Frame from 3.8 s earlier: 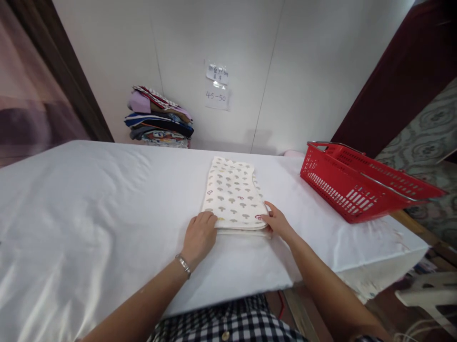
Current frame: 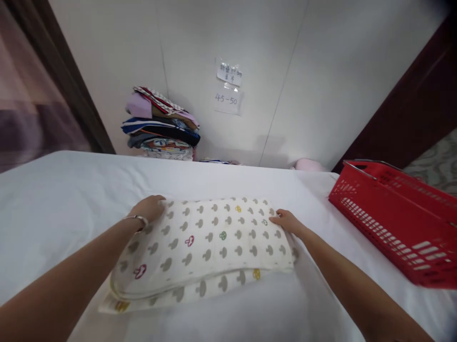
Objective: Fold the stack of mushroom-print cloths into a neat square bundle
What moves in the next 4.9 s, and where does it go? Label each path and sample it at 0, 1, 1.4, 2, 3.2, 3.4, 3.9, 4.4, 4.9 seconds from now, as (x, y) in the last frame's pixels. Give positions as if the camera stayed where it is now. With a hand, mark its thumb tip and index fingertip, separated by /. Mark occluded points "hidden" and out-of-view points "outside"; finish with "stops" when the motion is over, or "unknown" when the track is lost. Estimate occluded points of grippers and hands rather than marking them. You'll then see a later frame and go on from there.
white mushroom-print cloth stack: (211, 245) (215, 242) (215, 244) (219, 245) (219, 244) (218, 242) (213, 243) (216, 243) (226, 247)
right hand: (271, 217)/(273, 217) (284, 252)/(283, 237) (287, 246)/(288, 231) (292, 233)/(289, 223) (289, 240)/(286, 237) (291, 239)/(286, 235) (278, 256)/(270, 249) (265, 263)/(254, 260) (270, 277)/(258, 272)

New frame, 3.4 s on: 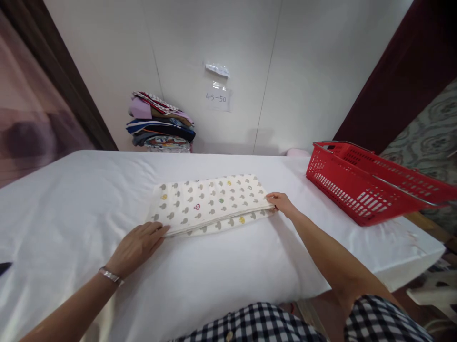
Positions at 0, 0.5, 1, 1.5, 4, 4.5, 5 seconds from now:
white mushroom-print cloth stack: (212, 202) (208, 202) (211, 203) (218, 205) (205, 209) stops
left hand: (164, 237)/(170, 231) (179, 233)/(190, 223) (213, 224)/(216, 224) (216, 231)/(218, 229) (145, 224)/(132, 227) (148, 222)/(134, 224) (149, 222)/(134, 225)
right hand: (267, 201)/(265, 200) (256, 210)/(251, 207) (247, 215)/(240, 215) (250, 222)/(241, 220) (268, 205)/(267, 211) (271, 214)/(272, 219) (268, 221)/(270, 222)

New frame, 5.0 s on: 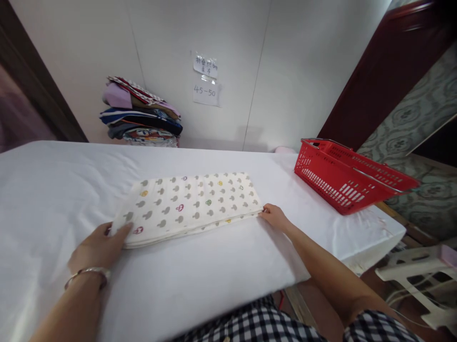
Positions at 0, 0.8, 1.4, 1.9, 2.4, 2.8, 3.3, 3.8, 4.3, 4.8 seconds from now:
right hand: (260, 214)/(262, 215) (264, 207)/(264, 211) (262, 211)/(263, 213) (258, 208)/(260, 211) (244, 180)/(244, 181) (243, 177)/(246, 181) (242, 176)/(243, 174) (249, 174)/(250, 171) (218, 185)/(221, 176) (208, 183)/(211, 173)

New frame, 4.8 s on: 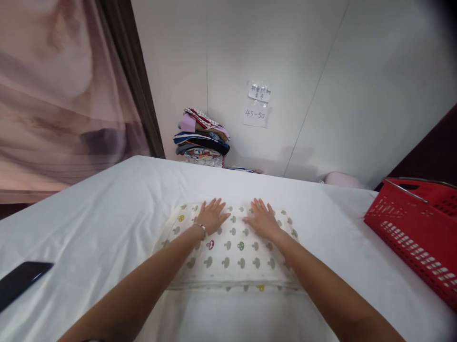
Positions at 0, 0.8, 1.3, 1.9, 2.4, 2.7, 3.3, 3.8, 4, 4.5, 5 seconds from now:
left hand: (226, 213)/(222, 203) (202, 212)/(196, 202) (203, 210)/(197, 200) (196, 233)/(197, 222) (201, 288)/(204, 267) (225, 281)/(228, 270) (228, 272)/(228, 273) (228, 277)/(228, 278) (228, 279)/(229, 279) (222, 283)/(227, 273) (221, 284)/(225, 281)
right hand: (246, 217)/(251, 204) (234, 222)/(237, 209) (274, 218)/(279, 208) (281, 242)/(281, 230) (294, 287)/(285, 270) (274, 280)/(265, 273) (275, 273)/(268, 270) (278, 280)/(270, 276) (276, 284)/(269, 277) (276, 285)/(267, 273) (280, 285)/(270, 274)

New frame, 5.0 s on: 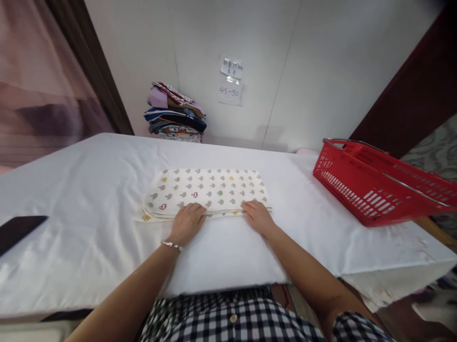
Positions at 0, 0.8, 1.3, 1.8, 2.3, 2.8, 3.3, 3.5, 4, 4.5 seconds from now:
left hand: (204, 215)/(207, 214) (203, 215)/(207, 213) (204, 215)/(207, 213) (204, 215)/(207, 213) (204, 215)/(207, 213) (190, 218)/(194, 217) (158, 217)/(161, 218) (162, 207)/(161, 203) (191, 200)/(186, 190) (194, 206)/(191, 195)
right hand: (247, 212)/(240, 207) (271, 209)/(265, 205) (264, 205)/(258, 204) (265, 205)/(259, 204) (264, 212)/(259, 212) (265, 217)/(259, 211) (255, 209)/(251, 204) (235, 213)/(232, 201) (224, 210)/(223, 199) (239, 189)/(242, 182)

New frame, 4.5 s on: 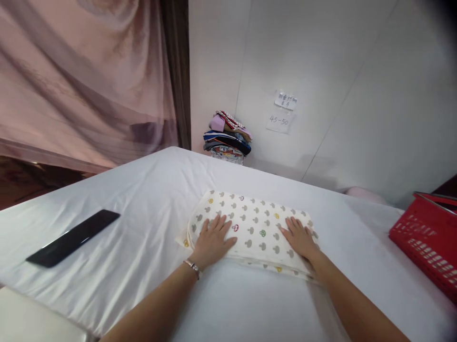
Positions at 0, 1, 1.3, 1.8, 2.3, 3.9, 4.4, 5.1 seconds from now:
white mushroom-print cloth stack: (251, 231) (251, 231) (251, 231) (251, 231) (256, 231) (229, 214) (217, 220) (222, 222)
left hand: (234, 239)/(232, 224) (236, 203)/(230, 193) (233, 204)/(228, 193) (234, 204)/(228, 194) (245, 238)/(243, 224) (228, 210)/(242, 209) (225, 211)/(236, 205) (200, 242)/(216, 237)
right hand: (284, 229)/(286, 219) (285, 216)/(289, 209) (288, 216)/(291, 209) (299, 224)/(303, 216) (315, 246)/(321, 238) (219, 194)/(223, 177) (200, 209)/(203, 194) (195, 217)/(198, 202)

